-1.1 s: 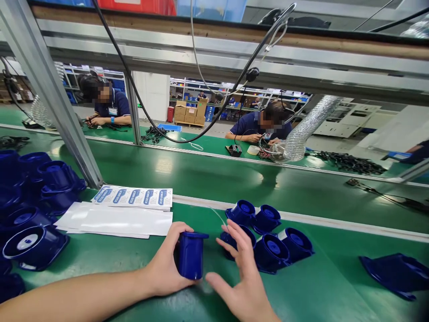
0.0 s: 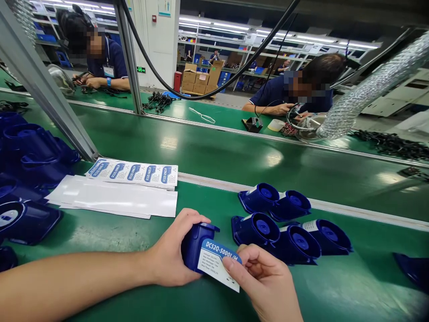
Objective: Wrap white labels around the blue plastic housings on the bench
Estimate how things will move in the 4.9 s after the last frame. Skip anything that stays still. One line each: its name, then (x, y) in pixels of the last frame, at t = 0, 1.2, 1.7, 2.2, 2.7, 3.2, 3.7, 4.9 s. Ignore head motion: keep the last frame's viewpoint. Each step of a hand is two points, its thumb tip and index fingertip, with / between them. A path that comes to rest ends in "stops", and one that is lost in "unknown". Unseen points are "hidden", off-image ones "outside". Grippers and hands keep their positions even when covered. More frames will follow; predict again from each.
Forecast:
blue plastic housing: (199, 247) (198, 246) (198, 246) (198, 247) (198, 247) (200, 258) (207, 258) (211, 226)
white and blue label: (219, 264) (218, 264) (218, 263) (218, 263) (217, 262) (217, 269) (217, 265) (222, 221)
left hand: (205, 271)/(213, 226) (205, 270)/(213, 225) (204, 269)/(213, 225) (206, 271)/(213, 225) (205, 272)/(213, 225) (208, 276)/(218, 236) (200, 273)/(218, 235) (204, 268)/(199, 213)
right hand: (225, 255)/(237, 271) (223, 254)/(236, 273) (222, 253)/(235, 272) (221, 253)/(235, 272) (221, 252)/(234, 271) (220, 248)/(232, 221) (197, 271)/(209, 228) (203, 246)/(214, 219)

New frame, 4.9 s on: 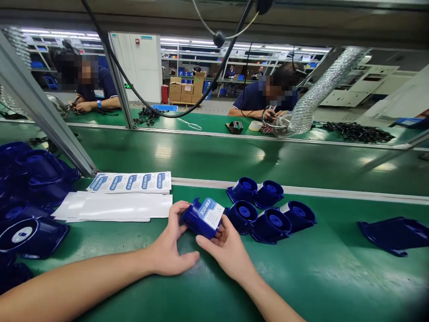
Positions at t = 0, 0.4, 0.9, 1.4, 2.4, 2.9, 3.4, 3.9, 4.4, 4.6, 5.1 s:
blue plastic housing: (202, 218) (200, 226) (197, 232) (195, 235) (194, 234) (195, 237) (194, 245) (193, 244) (197, 248) (198, 248) (199, 255)
white and blue label: (210, 213) (205, 228) (203, 235) (200, 240) (200, 236) (201, 240) (197, 253) (197, 249) (198, 250) (198, 250) (199, 261)
left hand: (199, 254)/(191, 208) (197, 244)/(196, 207) (197, 246)/(196, 221) (198, 251)/(191, 229) (199, 251)/(194, 225) (201, 249)/(200, 226) (198, 228)/(202, 223) (194, 230)/(200, 219) (187, 232)/(201, 219) (188, 234)/(201, 220) (193, 242)/(206, 226)
right hand: (197, 235)/(205, 213) (201, 246)/(203, 212) (199, 244)/(200, 216) (197, 251)/(197, 219) (190, 259)/(196, 221) (192, 257)/(200, 233) (194, 245)/(201, 242) (184, 254)/(194, 237) (180, 260)/(201, 247) (182, 260)/(203, 246) (192, 246)/(206, 246)

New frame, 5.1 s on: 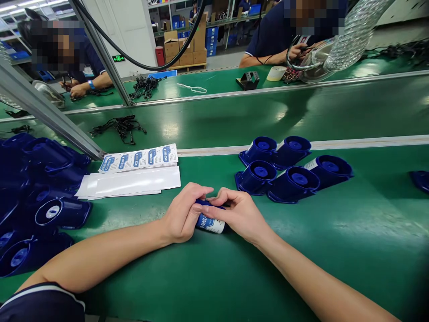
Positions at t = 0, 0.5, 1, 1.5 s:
blue plastic housing: (210, 218) (211, 218) (213, 189) (202, 197)
white and blue label: (210, 224) (212, 223) (212, 195) (199, 205)
left hand: (201, 207)/(214, 191) (200, 202)/(207, 183) (181, 180)/(192, 166) (187, 184)/(194, 171)
right hand: (202, 211)/(217, 210) (226, 217)/(213, 191) (224, 189)/(212, 176) (209, 198)/(206, 173)

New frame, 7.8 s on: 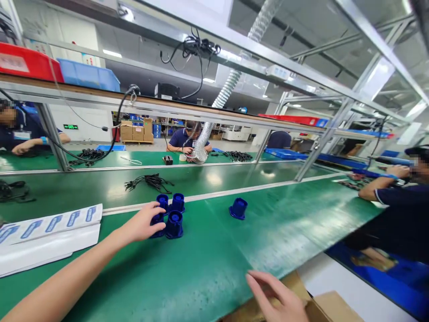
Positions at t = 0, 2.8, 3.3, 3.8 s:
blue plastic housing: (174, 224) outside outside hidden
right hand: (248, 280)/(246, 277) outside outside unknown

